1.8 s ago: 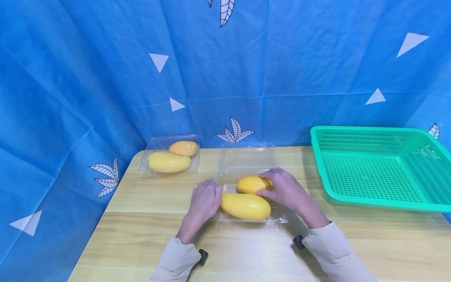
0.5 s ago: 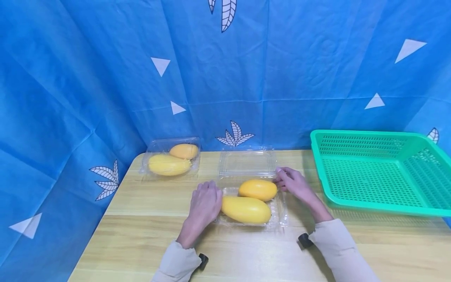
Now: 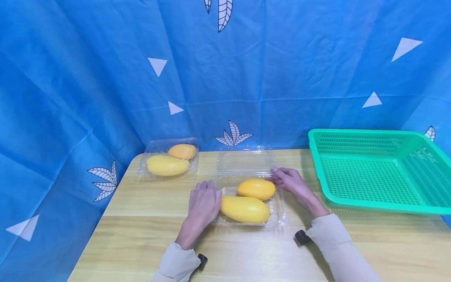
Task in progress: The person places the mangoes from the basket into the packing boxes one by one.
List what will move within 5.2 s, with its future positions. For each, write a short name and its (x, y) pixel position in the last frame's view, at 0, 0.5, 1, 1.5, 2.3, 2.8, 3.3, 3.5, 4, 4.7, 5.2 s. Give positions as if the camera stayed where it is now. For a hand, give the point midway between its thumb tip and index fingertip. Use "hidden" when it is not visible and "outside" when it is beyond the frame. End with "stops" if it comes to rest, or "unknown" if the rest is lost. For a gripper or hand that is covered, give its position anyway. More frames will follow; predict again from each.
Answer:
left hand: (213, 193) (213, 193) (212, 192) (211, 192) (212, 180) (213, 192) (208, 205) (207, 217) stops
right hand: (270, 171) (271, 167) (270, 164) (271, 167) (271, 172) (272, 175) (274, 175) (273, 174) (271, 169) (270, 170) (249, 205)

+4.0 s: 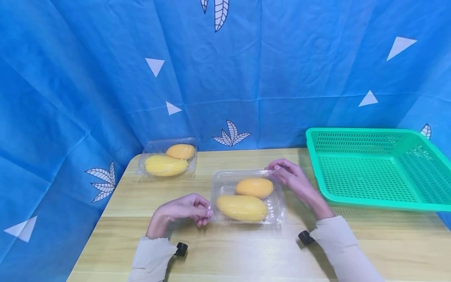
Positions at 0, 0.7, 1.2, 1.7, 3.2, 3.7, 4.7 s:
small orange mango: (254, 187) (256, 185) (255, 185) (255, 186) (259, 175) (258, 171) (257, 170)
clear plastic clamshell box: (247, 197) (248, 195) (247, 195) (247, 195) (251, 183) (250, 180) (249, 179)
long yellow mango: (242, 208) (244, 205) (242, 206) (244, 205) (247, 193) (247, 188) (246, 187)
left hand: (206, 219) (208, 217) (206, 217) (207, 218) (214, 202) (215, 198) (215, 196)
right hand: (269, 168) (268, 169) (247, 204) (222, 239) (217, 204) (219, 199) (224, 201)

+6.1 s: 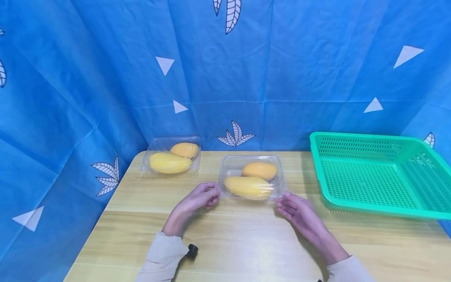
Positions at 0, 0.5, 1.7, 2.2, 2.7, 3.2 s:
left hand: (216, 194) (223, 216) (273, 206) (279, 200) (280, 199) unknown

